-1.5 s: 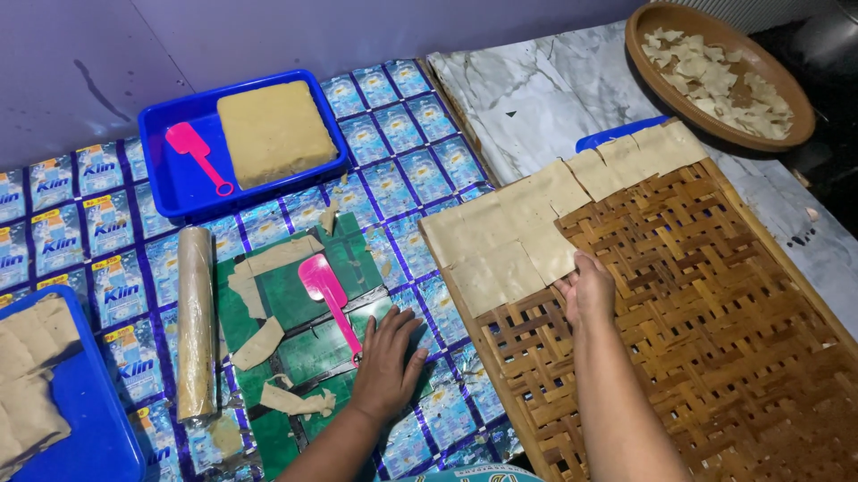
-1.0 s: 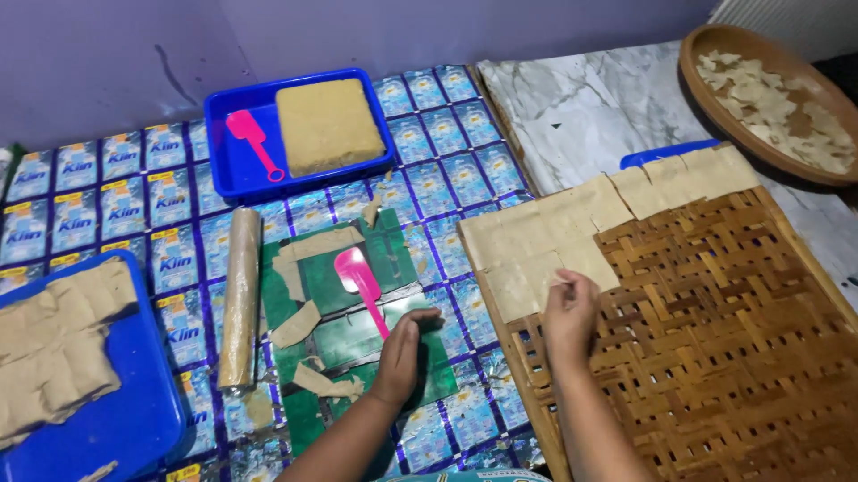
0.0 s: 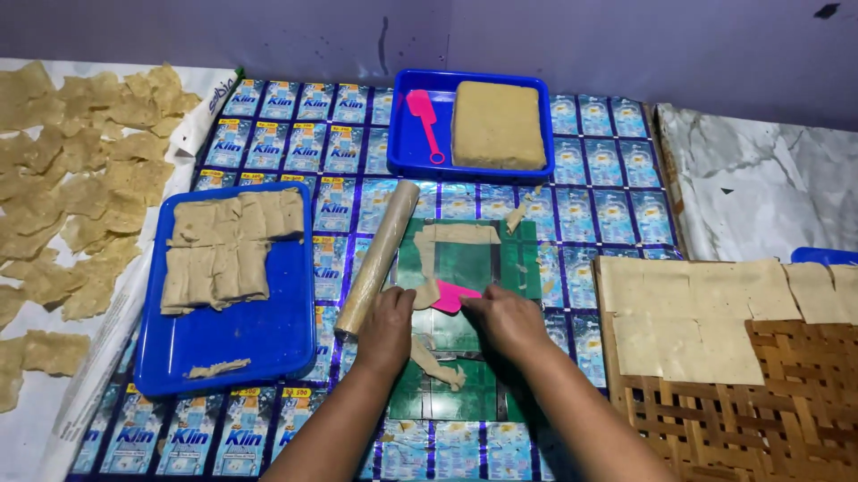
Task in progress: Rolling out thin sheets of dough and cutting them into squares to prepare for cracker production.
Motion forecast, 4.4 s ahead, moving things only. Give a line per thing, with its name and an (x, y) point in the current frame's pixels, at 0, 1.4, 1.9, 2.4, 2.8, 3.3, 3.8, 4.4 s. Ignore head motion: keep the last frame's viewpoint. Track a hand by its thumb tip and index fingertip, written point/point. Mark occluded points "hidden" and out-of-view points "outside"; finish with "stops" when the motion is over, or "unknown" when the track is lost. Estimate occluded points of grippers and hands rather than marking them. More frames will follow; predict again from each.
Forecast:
pink plastic spatula: (463, 299) (518, 265) (485, 250) (489, 321) (444, 324) (277, 356) (250, 331) (254, 325)
left hand: (409, 310)/(414, 293) (444, 258)/(426, 226) (452, 254)/(439, 224) (443, 272)/(446, 235) (324, 353)/(316, 320) (191, 323)/(180, 290) (207, 312)/(205, 276) (214, 312)/(207, 276)
right hand: (482, 312)/(464, 310) (519, 286)/(518, 273) (494, 288)/(490, 263) (497, 345)/(493, 328) (452, 344)/(449, 338) (293, 359)/(291, 363) (264, 327)/(263, 331) (254, 289)/(259, 305)

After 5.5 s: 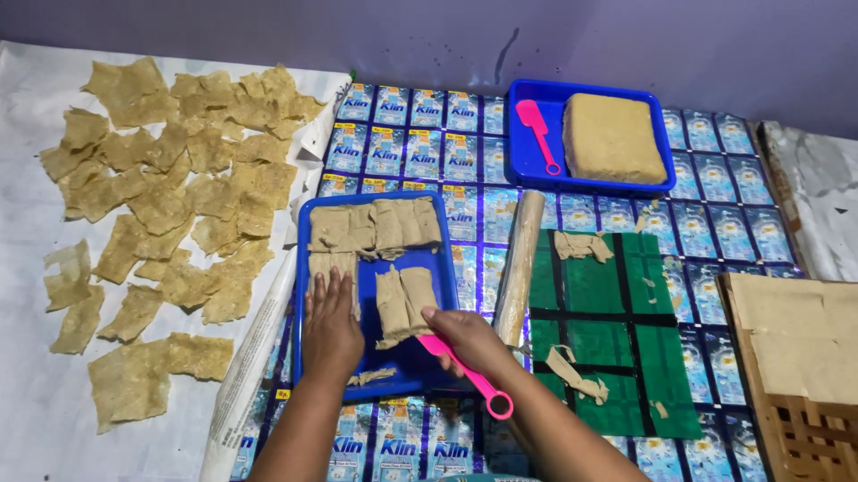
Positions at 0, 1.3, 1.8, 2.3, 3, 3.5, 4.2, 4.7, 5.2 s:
pink plastic spatula: (453, 359) (671, 288) (631, 366) (645, 396) stops
plastic-wrapped rolling pin: (519, 269) (519, 269) (519, 269) (537, 270) (599, 238) (596, 250) (581, 253) (583, 247) (589, 248)
thick slab of dough: (406, 303) (570, 237) (581, 238) stops
left hand: (347, 320)/(347, 276) (572, 230)/(552, 225) (585, 232)/(559, 227) (521, 315)/(506, 279) (567, 220)/(546, 225) (555, 233)/(541, 238) (539, 231)/(524, 243) (540, 231)/(528, 232) (540, 215)/(536, 211)
right hand: (431, 314)/(432, 338) (666, 288)/(671, 297) (643, 387)/(646, 382) (642, 297)/(646, 270) (633, 220)/(642, 229) (630, 230)/(637, 240) (620, 227)/(627, 242) (618, 226)/(626, 237) (616, 203)/(621, 171)

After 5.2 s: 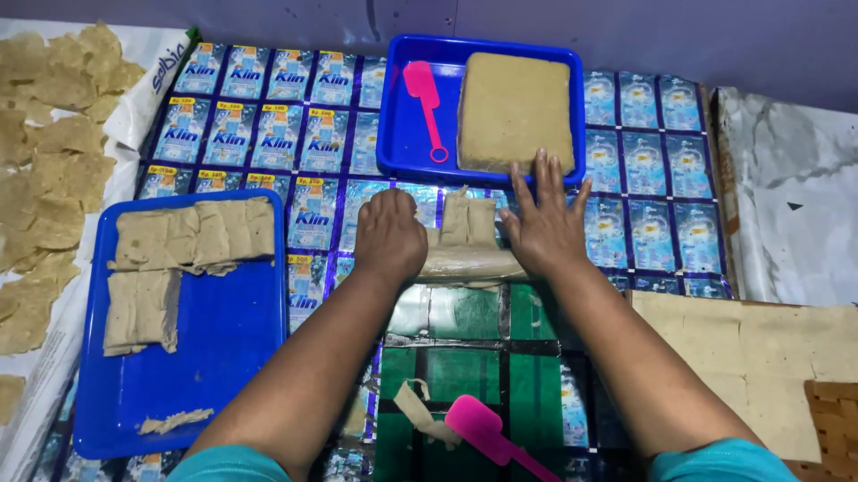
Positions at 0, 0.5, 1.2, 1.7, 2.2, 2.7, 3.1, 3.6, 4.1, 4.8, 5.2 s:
plastic-wrapped rolling pin: (466, 264) (462, 277) (462, 325) (464, 331) (469, 276) (468, 287) (465, 301) (466, 322) (462, 319) (457, 304) (452, 342)
left hand: (414, 221)/(411, 215) (410, 256)/(410, 227) (421, 338)/(411, 301) (425, 339)/(413, 297) (427, 222)/(412, 186) (425, 269)/(420, 234) (432, 324)/(420, 282) (434, 309)/(417, 280) (428, 297)/(416, 266) (417, 268)/(412, 231) (410, 328)/(402, 284)
right hand: (503, 209)/(515, 168) (499, 249)/(502, 212) (498, 341)/(519, 296) (492, 355)/(528, 311) (505, 222)/(527, 185) (497, 263)/(507, 232) (500, 324)/(502, 274) (488, 326)/(517, 289) (490, 306)/(519, 272) (489, 276)/(505, 241) (472, 344)/(504, 299)

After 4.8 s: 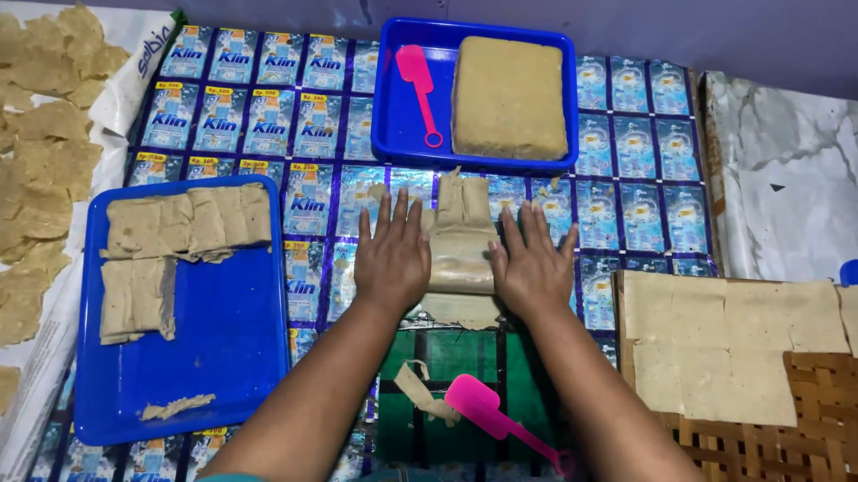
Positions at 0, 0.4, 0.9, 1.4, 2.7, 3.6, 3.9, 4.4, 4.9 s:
pink plastic spatula: (501, 420) (501, 420) (501, 420) (485, 405) (564, 256) (510, 250) (492, 248) (506, 257) (562, 317)
plastic-wrapped rolling pin: (461, 274) (457, 307) (461, 246) (464, 270) (367, 258) (362, 258) stops
left hand: (424, 237)/(418, 203) (419, 293)/(411, 252) (426, 181)/(408, 142) (447, 258)/(418, 209) (358, 319)/(336, 298) (356, 319)/(333, 298) stops
right hand: (492, 244)/(506, 212) (478, 307)/(508, 263) (489, 187)/(509, 148) (473, 355)/(498, 346) (532, 244)/(533, 244) (482, 244)/(483, 246) (460, 248)/(465, 245) (486, 250)/(484, 243) (530, 304)/(532, 304)

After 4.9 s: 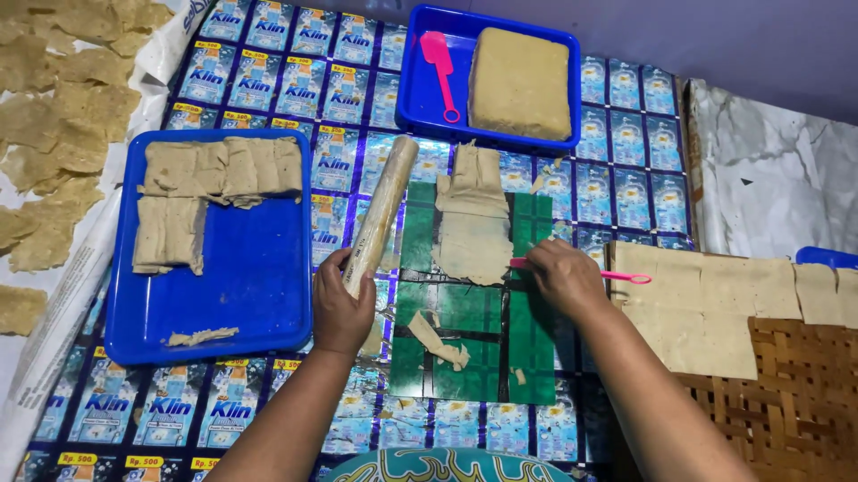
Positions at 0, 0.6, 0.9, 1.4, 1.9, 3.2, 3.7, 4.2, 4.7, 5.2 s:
pink plastic spatula: (574, 270) (555, 261) (526, 256) (522, 249) (514, 326) (459, 313) (451, 302) (450, 253) (422, 274) (542, 289)
right hand: (534, 270)/(535, 269) (512, 260)/(514, 264) (478, 262)/(483, 261) (520, 249)/(528, 247) (508, 295)/(517, 297) (453, 275)/(464, 276) (448, 263)/(459, 262) (448, 224)/(459, 220) (423, 290)/(428, 280) (535, 289)/(524, 275)

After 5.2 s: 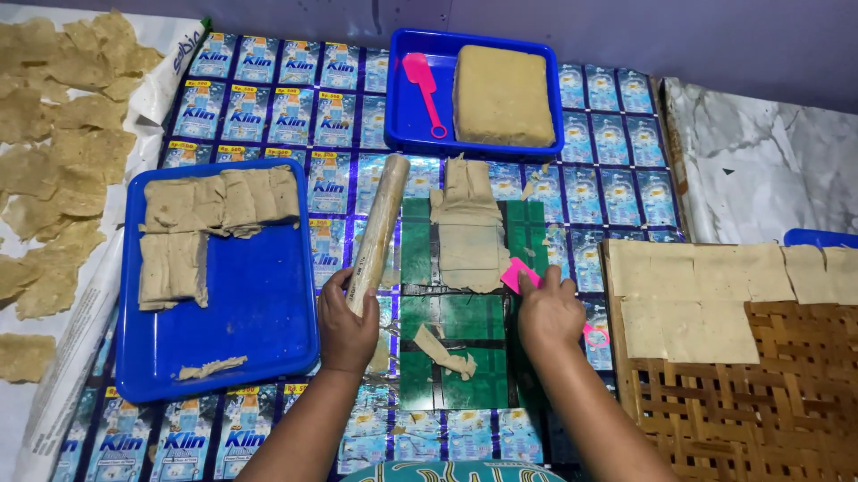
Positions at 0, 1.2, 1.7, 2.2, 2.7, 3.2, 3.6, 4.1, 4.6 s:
pink plastic spatula: (540, 293) (442, 348) (516, 261) (531, 251) (515, 259) (490, 261) (483, 260) (462, 339) (533, 235)
ragged dough trimming: (473, 280) (473, 280) (473, 280) (473, 280) (473, 280) (473, 280) (473, 280) (445, 340) (460, 346)
left hand: (371, 292)/(352, 273) (367, 294)/(348, 274) (370, 293)/(354, 276) (372, 295)/(355, 277) (373, 293)/(357, 276) (371, 293)/(355, 275) (371, 291)/(355, 274) (382, 296)/(381, 273) (431, 286)/(435, 260)
right hand: (533, 294)/(522, 281) (448, 350)/(459, 356) (522, 278)/(526, 280) (531, 268)/(537, 270) (527, 268)/(530, 266) (501, 267)/(502, 266) (495, 264)/(493, 264) (483, 354)/(481, 347) (550, 262)/(540, 245)

